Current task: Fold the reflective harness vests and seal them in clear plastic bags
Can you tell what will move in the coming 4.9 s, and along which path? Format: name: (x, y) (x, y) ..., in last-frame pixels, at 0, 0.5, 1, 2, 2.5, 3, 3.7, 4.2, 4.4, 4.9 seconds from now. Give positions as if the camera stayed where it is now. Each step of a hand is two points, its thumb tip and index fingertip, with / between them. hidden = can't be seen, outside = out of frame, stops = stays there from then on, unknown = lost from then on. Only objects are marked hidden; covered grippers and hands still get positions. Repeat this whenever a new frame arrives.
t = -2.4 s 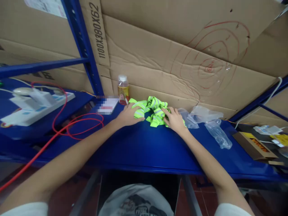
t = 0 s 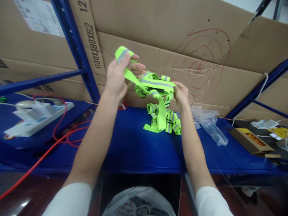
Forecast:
neon green reflective harness vest: (152, 85) (157, 98) (164, 114) (156, 107) (158, 106) (162, 113) (162, 110) (161, 108) (162, 106) (161, 97)
left hand: (131, 47)/(136, 60) (136, 72)/(130, 83) unknown

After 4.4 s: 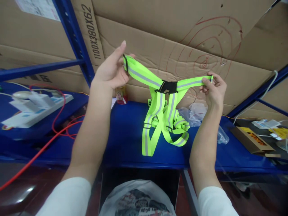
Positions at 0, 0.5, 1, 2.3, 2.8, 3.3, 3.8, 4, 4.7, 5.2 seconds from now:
neon green reflective harness vest: (165, 101) (165, 91) (166, 90) (160, 117) (160, 130) (159, 129) (158, 130) (158, 130) (158, 134) (155, 138)
left hand: (127, 42)/(131, 55) (120, 34)/(98, 4) (101, 26)/(89, 23) (147, 68)/(141, 75) (162, 93)/(162, 98) (163, 102)/(162, 96) (163, 104)/(162, 94) (162, 105)/(162, 96) (163, 105)/(162, 101) (157, 111)/(156, 111)
right hand: (202, 78)/(208, 74) (219, 71)/(227, 61) (235, 65)/(235, 61) (189, 76)/(188, 86) (174, 83)/(178, 92) (164, 97)/(163, 94) (164, 99)/(162, 95) (166, 100)/(163, 97) (164, 103)/(160, 99) (158, 117)/(164, 113)

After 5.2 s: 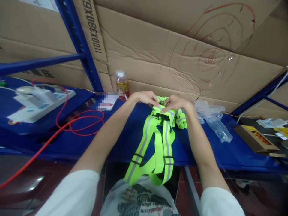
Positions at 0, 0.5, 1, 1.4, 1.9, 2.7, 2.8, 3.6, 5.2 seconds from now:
neon green reflective harness vest: (157, 135) (158, 147) (158, 154) (157, 147) (156, 145) (156, 145) (156, 146) (156, 129) (159, 124)
left hand: (159, 108)/(158, 108) (159, 124)/(155, 124) (157, 133)/(154, 130) (154, 127)/(153, 125) (151, 125)/(149, 124) (153, 126)/(155, 124) (154, 127)/(156, 124) (158, 109)/(157, 98) (164, 133)/(166, 125)
right hand: (160, 114)/(166, 110) (161, 127)/(168, 128) (163, 137)/(170, 135) (162, 127)/(170, 129) (160, 126)/(164, 128) (159, 128)/(159, 124) (159, 128)/(161, 125) (164, 109)/(163, 103) (169, 99)/(166, 94)

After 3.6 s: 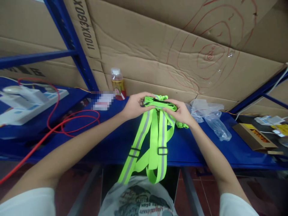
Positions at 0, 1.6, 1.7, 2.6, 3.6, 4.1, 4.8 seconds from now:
neon green reflective harness vest: (154, 129) (157, 124) (156, 126) (130, 128) (131, 129) (141, 130) (140, 131)
left hand: (156, 108)/(155, 97) (163, 133)/(165, 125) (160, 137)/(163, 129) unknown
right hand: (163, 109)/(161, 102) (167, 98)/(164, 93) (167, 100)/(163, 95) (140, 105)/(139, 101) (146, 107)/(145, 104) (146, 111)/(147, 108) (147, 112)/(145, 104)

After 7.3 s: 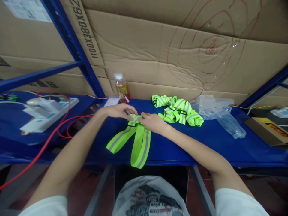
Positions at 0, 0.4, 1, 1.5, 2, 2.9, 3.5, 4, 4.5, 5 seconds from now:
neon green reflective harness vest: (136, 132) (139, 125) (141, 123) (143, 122) (144, 116) (145, 115) (144, 117) (143, 117) stops
left hand: (134, 121)/(137, 115) (133, 125)/(136, 117) (135, 123)/(137, 117) (137, 126)/(138, 117) (140, 124)/(138, 118) (138, 118)/(140, 113) (140, 117)/(144, 116) (137, 125)/(139, 114) (139, 123)/(140, 112) (143, 122)/(146, 101)
right hand: (144, 121)/(139, 120) (143, 123)/(142, 111) (150, 124)/(144, 117) (148, 126)/(147, 119) (149, 121)/(147, 110) (148, 120)/(149, 108) (150, 121)/(151, 118) (149, 122)/(145, 110) (147, 127)/(143, 110) (142, 121)/(144, 114)

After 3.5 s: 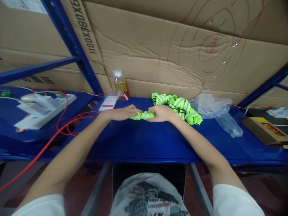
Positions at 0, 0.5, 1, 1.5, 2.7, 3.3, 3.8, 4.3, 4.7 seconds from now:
neon green reflective harness vest: (143, 115) (142, 116) (140, 115) (141, 114) hidden (141, 125) (142, 126) (142, 126) (145, 124)
clear plastic bag: (198, 107) (198, 107) (198, 107) (198, 107) (210, 101) (146, 98) (146, 104) stops
left hand: (140, 115)/(143, 114) (136, 123)/(138, 112) (137, 121)/(139, 110) (142, 120)/(145, 99) (206, 102)/(205, 97) (143, 109)/(142, 109) (134, 101)/(128, 108) (136, 101)/(131, 108) (146, 116)/(146, 109)
right hand: (149, 119)/(150, 116) (148, 120)/(145, 108) (146, 125)/(142, 109) (141, 119)/(143, 112) (149, 125)/(143, 122) (148, 127)/(142, 120) (148, 128)/(142, 121) (148, 129)/(142, 121) (147, 128)/(144, 119)

